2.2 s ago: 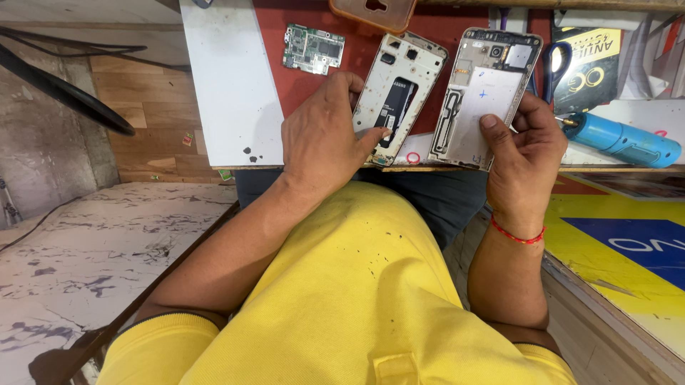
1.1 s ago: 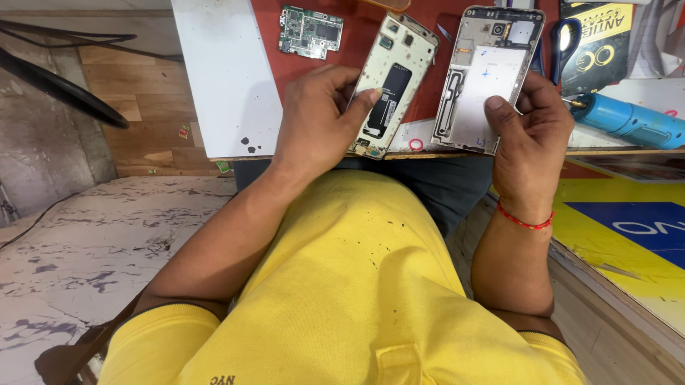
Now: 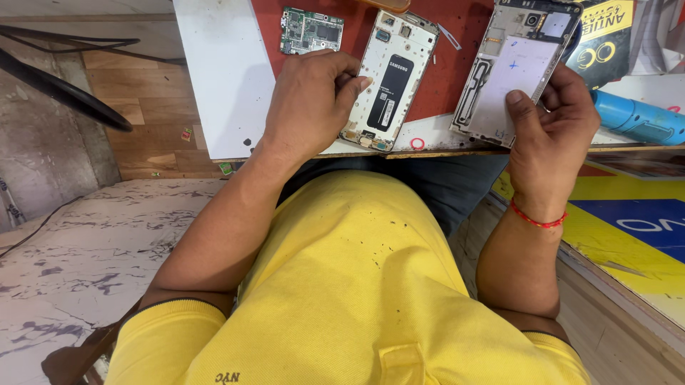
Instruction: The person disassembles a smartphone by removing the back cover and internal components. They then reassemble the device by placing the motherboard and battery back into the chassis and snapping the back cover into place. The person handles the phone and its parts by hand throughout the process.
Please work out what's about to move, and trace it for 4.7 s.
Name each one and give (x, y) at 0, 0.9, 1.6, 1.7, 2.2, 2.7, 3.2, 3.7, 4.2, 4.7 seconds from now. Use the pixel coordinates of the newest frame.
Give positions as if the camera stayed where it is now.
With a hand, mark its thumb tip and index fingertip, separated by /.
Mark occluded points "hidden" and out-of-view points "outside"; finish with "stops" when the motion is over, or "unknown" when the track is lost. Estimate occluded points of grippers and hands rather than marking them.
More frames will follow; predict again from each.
Samsung phone chassis with battery: (390, 81) (398, 74) (398, 79) (400, 81) (401, 84) (409, 87) (428, 70) (380, 65) (406, 79) (401, 76)
left hand: (364, 78)/(360, 65) (389, 142)/(364, 68) (397, 150)/(367, 81) (395, 153)/(367, 85) (402, 158)/(373, 89) (394, 160)/(377, 88) (410, 140)/(404, 57) (365, 131)/(388, 69) (348, 87)/(412, 83) (363, 99)/(407, 90)
right hand: (513, 95)/(537, 62) (415, 140)/(460, 79) (441, 110)/(453, 71) (443, 110)/(458, 70) (436, 110)/(457, 73) (413, 109)/(420, 82) (405, 119)/(435, 73) (390, 147)/(419, 111) (379, 151)/(407, 72) (369, 147)/(428, 64)

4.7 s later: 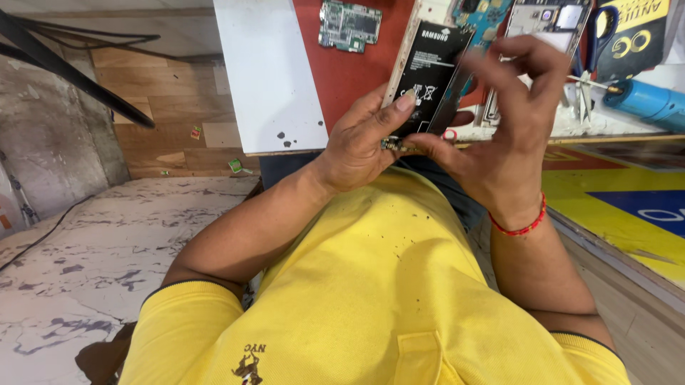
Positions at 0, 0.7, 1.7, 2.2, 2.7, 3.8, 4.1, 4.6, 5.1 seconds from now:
Samsung phone chassis with battery: (441, 71) (439, 121) (422, 144) (423, 147) (425, 144) (413, 103) (420, 89) (406, 103) (419, 98)
gold Samsung back cover: (544, 43) (544, 43) (544, 43) (544, 43) (544, 43) (556, 75) (518, 58) (446, 97) (480, 87)
left hand: (402, 93)/(443, 84) (422, 143)/(437, 132) (410, 117)/(423, 101) (422, 158)/(440, 156) (417, 157)/(449, 133) (386, 94)/(440, 76) (384, 76)/(445, 69) (379, 85)/(427, 74) (379, 81)/(436, 68)
right hand: (407, 140)/(474, 57) (493, 96)/(491, 66) (452, 116)/(451, 104) (464, 105)/(456, 94) (462, 91)/(452, 89) (582, 100)/(590, 82) (517, 101)/(534, 84) (439, 149)/(456, 110) (472, 139)/(499, 93)

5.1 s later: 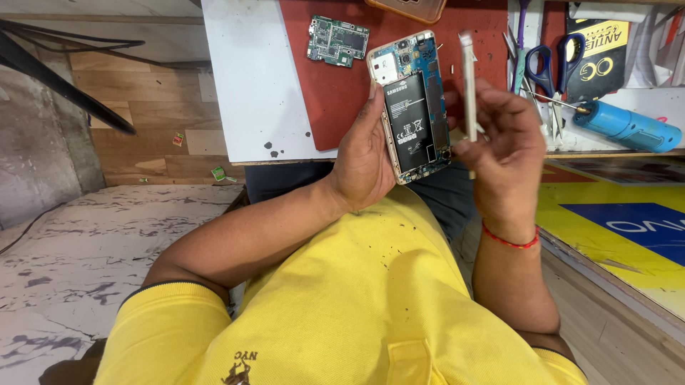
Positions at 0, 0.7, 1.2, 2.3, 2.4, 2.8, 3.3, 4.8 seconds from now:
Samsung phone chassis with battery: (411, 107) (419, 120) (411, 122) (398, 116) (397, 115) (397, 114) (404, 115) (392, 108)
gold Samsung back cover: (469, 98) (538, 83) (538, 83) (551, 80) (507, 92) (491, 78) (448, 95) (441, 93)
left hand: (373, 89)/(427, 80) (376, 92)/(438, 98) (378, 94)/(424, 90) (346, 89)/(418, 83) (345, 87)/(417, 85) (345, 90)/(417, 83) (352, 89)/(427, 91) (336, 92)/(420, 92)
right hand: (460, 147)/(485, 105) (466, 125)/(476, 115) (431, 110)/(436, 108) (520, 125)/(562, 86) (519, 124)/(559, 85) (465, 124)/(506, 84) (438, 152)/(467, 101) (442, 148)/(455, 105)

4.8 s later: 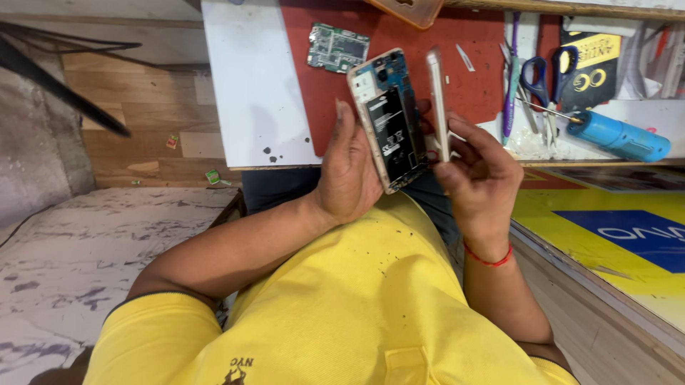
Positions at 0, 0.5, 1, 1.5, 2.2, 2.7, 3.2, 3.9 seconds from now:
gold Samsung back cover: (439, 107) (395, 122) (388, 113) (387, 113) (420, 183) (409, 153) (407, 148) (395, 139)
left hand: (336, 103)/(418, 105) (345, 109)/(412, 98) (387, 118)/(417, 99) (388, 115)/(418, 101) (410, 186)/(434, 174) (360, 140)/(424, 138) (356, 129)/(426, 130) (390, 140)/(426, 110)
right hand: (439, 160)/(452, 118) (387, 171)/(412, 124) (379, 176)/(410, 128) (386, 173)/(426, 125) (451, 162)/(463, 131) (382, 202)/(429, 141) (385, 188)/(435, 134) (374, 194)/(411, 137)

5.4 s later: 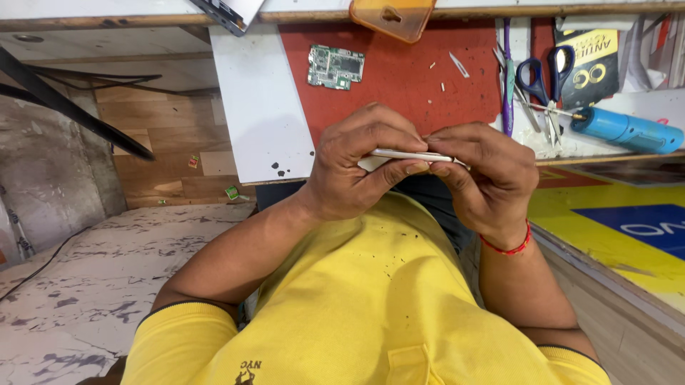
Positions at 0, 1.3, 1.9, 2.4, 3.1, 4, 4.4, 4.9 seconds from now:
Samsung phone chassis with battery: (417, 155) (398, 140) (377, 140) (414, 137) (431, 132) (386, 132) (381, 132) (368, 131)
gold Samsung back cover: (415, 158) (398, 145) (385, 143) (415, 141) (424, 137) (386, 138) (381, 137) (368, 135)
left hand: (422, 171)/(423, 153) (381, 152)/(386, 134) (377, 152)/(378, 134) (406, 153)/(412, 128) (406, 155)/(411, 121) (374, 148)/(371, 134) (361, 150)/(360, 133) (343, 147)/(345, 126)
right hand: (431, 157)/(436, 139) (406, 147)/(410, 127) (416, 149)/(416, 127) (447, 143)/(450, 126) (466, 140)/(468, 121) (401, 140)/(398, 127) (416, 138)/(410, 123) (419, 133)/(416, 113)

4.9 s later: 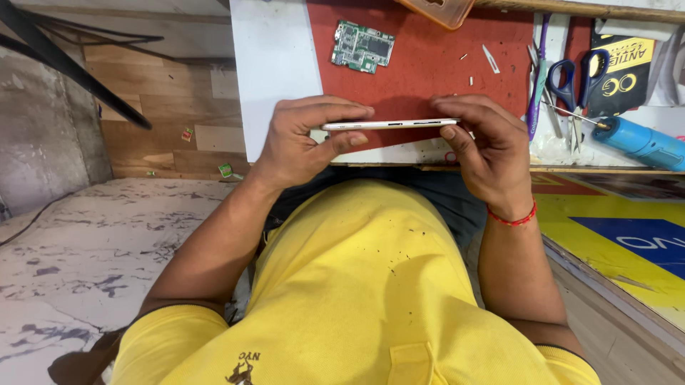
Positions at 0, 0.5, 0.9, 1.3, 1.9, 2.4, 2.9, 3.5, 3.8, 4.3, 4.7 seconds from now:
Samsung phone chassis with battery: (390, 122) (378, 126) (394, 124) (410, 135) (396, 37) (395, 56) (424, 93) (427, 97) (376, 124) (364, 110) (416, 119)
gold Samsung back cover: (390, 126) (378, 129) (389, 133) (404, 162) (379, 102) (382, 117) (397, 146) (403, 139) (401, 146) (397, 155) (394, 163)
white L-shaped plastic inner frame: hidden hidden hidden hidden hidden hidden (487, 42) (497, 71) (478, 127) (467, 172) (489, 114)
left hand: (363, 137)/(367, 114) (355, 135)/(359, 121) (359, 142)/(361, 127) (381, 167)/(412, 125) (374, 110)/(380, 86) (378, 110)/(390, 85) (396, 137)/(406, 124) (396, 148)/(403, 122) (388, 157)/(402, 148) (371, 137)/(389, 125) (390, 167)/(394, 149)
right hand: (442, 128)/(443, 107) (383, 135)/(384, 120) (421, 143)/(430, 115) (438, 147)/(438, 141) outside outside (532, 51)/(526, 32) (514, 103)/(522, 91) (517, 125)/(520, 134) (505, 165)/(507, 159) (534, 143)/(536, 117)

